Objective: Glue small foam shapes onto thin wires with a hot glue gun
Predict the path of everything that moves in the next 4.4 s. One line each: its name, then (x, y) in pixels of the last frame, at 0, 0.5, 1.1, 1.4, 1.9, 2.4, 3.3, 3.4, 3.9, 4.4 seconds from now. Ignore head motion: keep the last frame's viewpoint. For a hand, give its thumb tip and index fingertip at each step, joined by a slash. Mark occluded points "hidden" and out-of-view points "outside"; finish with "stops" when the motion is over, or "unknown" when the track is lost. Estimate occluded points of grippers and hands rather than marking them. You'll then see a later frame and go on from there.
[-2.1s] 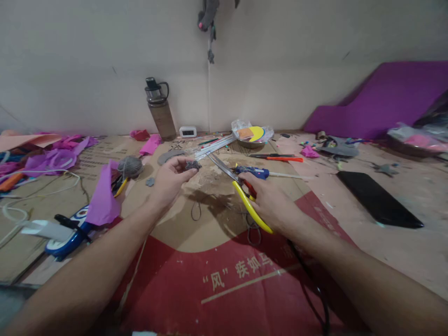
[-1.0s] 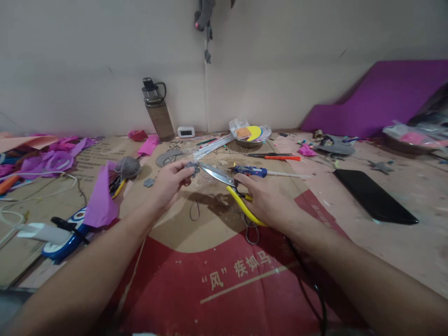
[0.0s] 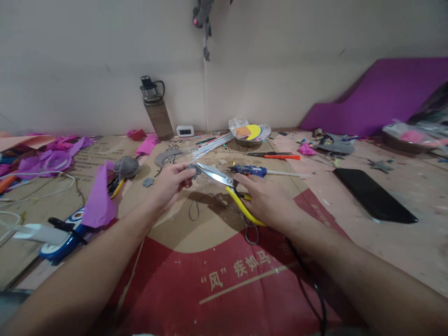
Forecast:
scissors with yellow and red handles: (232, 185) (233, 183) (232, 182) (232, 184) (233, 185) (235, 184) (235, 179) (238, 173) (235, 180) (232, 182)
left hand: (197, 172)/(197, 172) (198, 172)/(196, 174) (194, 167)/(191, 170) (195, 169)/(189, 172) (196, 170)/(190, 173) (195, 171)/(188, 174) (195, 171)/(194, 172) (195, 172)/(193, 172) (197, 171)/(196, 171) (198, 171)/(197, 172)
right hand: (238, 193)/(233, 181) (241, 191)/(236, 179) (238, 192)/(232, 176) (237, 189)/(234, 177) (241, 190)/(237, 181) (241, 192)/(237, 181) (243, 188)/(234, 176) (247, 184)/(240, 173) (240, 191)/(233, 176) (237, 190)/(232, 174)

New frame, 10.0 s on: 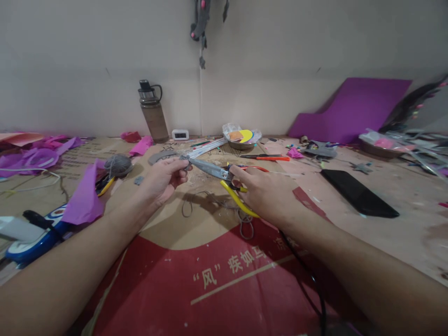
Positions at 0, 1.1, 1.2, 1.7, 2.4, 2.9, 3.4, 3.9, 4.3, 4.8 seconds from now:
scissors with yellow and red handles: (227, 176) (229, 171) (228, 173) (226, 175) (225, 177) (228, 171) (228, 171) (231, 165) (235, 167) (243, 164)
small grey star shape with string: (186, 162) (187, 160) (186, 161) (186, 161) (188, 162) (188, 160) (190, 161) (185, 160) (216, 182) (219, 178)
left hand: (190, 163)/(187, 165) (192, 162)/(191, 153) (193, 164)/(189, 151) (192, 165)/(182, 150) (193, 164)/(193, 164) (192, 165)/(191, 164) (192, 163)/(195, 160) (190, 163)/(192, 159) (213, 183)/(218, 179) (218, 182)/(213, 172)
right hand: (235, 183)/(229, 169) (239, 189)/(226, 172) (237, 189)/(225, 180) (235, 186)/(224, 169) (234, 184)/(225, 170) (234, 184)/(225, 171) (233, 185)/(224, 170) (227, 182)/(225, 174) (221, 180)/(224, 171) (224, 181)/(229, 169)

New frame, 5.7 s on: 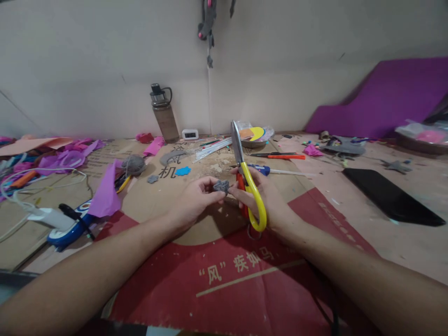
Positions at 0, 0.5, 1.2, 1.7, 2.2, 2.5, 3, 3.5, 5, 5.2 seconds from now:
scissors with yellow and red handles: (242, 167) (243, 167) (241, 167) (239, 166) (248, 164) (245, 166) (242, 168) (242, 166) (245, 164) (233, 171)
small grey star shape with string: (222, 187) (221, 186) (222, 185) (212, 171) (218, 180) (222, 184) (223, 184) (223, 183) (215, 175) (207, 170)
left hand: (227, 196)/(222, 192) (229, 195)/(223, 191) (226, 194)/(221, 189) (216, 176)/(206, 178) (222, 184)/(212, 188) (226, 188)/(213, 190) (228, 189)/(214, 186) (228, 187)/(216, 186) (218, 179)/(206, 182) (210, 176)/(201, 174)

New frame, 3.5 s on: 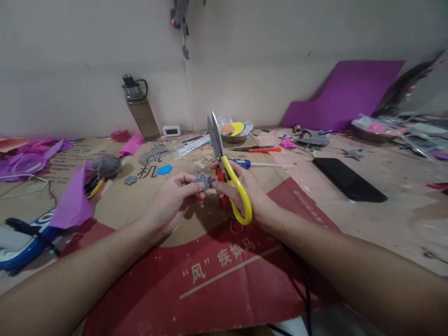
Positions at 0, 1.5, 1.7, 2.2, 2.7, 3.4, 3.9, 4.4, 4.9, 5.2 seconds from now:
scissors with yellow and red handles: (222, 162) (225, 160) (214, 168) (213, 174) (214, 174) (214, 174) (220, 161) (220, 162) (224, 160) (223, 161)
small grey star shape with string: (203, 180) (194, 173) (187, 168) (181, 171) (184, 171) (183, 169) (186, 169) (202, 184) (207, 180) (206, 182)
left hand: (208, 185)/(197, 184) (198, 177)/(186, 180) (190, 175)/(180, 173) (187, 171)/(183, 167) (193, 174)/(187, 171) (192, 172)/(186, 170) (191, 174)/(188, 168) (199, 191)/(210, 176) (206, 181)/(201, 179) (208, 186)/(204, 188)
right hand: (212, 184)/(212, 168) (211, 177)/(215, 166) (213, 182)/(211, 167) (220, 185)/(213, 168) (219, 182)/(213, 165) (219, 181)/(213, 164) (213, 173)/(213, 168) (207, 180)/(211, 167) (210, 181)/(215, 166) (210, 183)/(215, 168)

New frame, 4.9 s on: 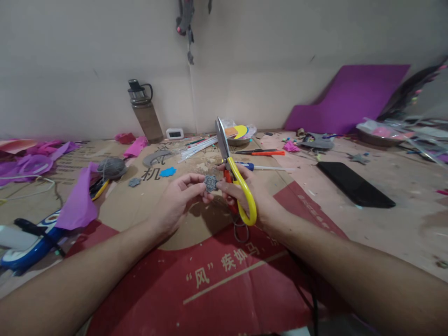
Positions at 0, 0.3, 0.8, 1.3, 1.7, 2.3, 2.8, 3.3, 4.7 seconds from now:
scissors with yellow and red handles: (229, 163) (227, 164) (229, 164) (230, 165) (212, 196) (203, 231) stops
small grey star shape with string: (211, 183) (210, 185) (210, 184) (208, 183) (159, 144) (204, 174) (212, 181) (194, 173) (206, 184)
left hand: (210, 185)/(205, 182) (212, 189)/(208, 191) (212, 190)/(210, 189) (204, 179)/(204, 190) (157, 144)/(153, 148) (204, 179)/(197, 183) (215, 190)/(206, 195) (192, 177)/(188, 178) (204, 183)/(197, 185)
right hand: (214, 185)/(219, 169) (214, 186)/(219, 171) (214, 184)/(220, 170) (215, 182)/(222, 168) (213, 209)/(208, 197) (219, 184)/(215, 175) (220, 188)/(218, 195) (210, 205)/(212, 222) (225, 180)/(226, 184)

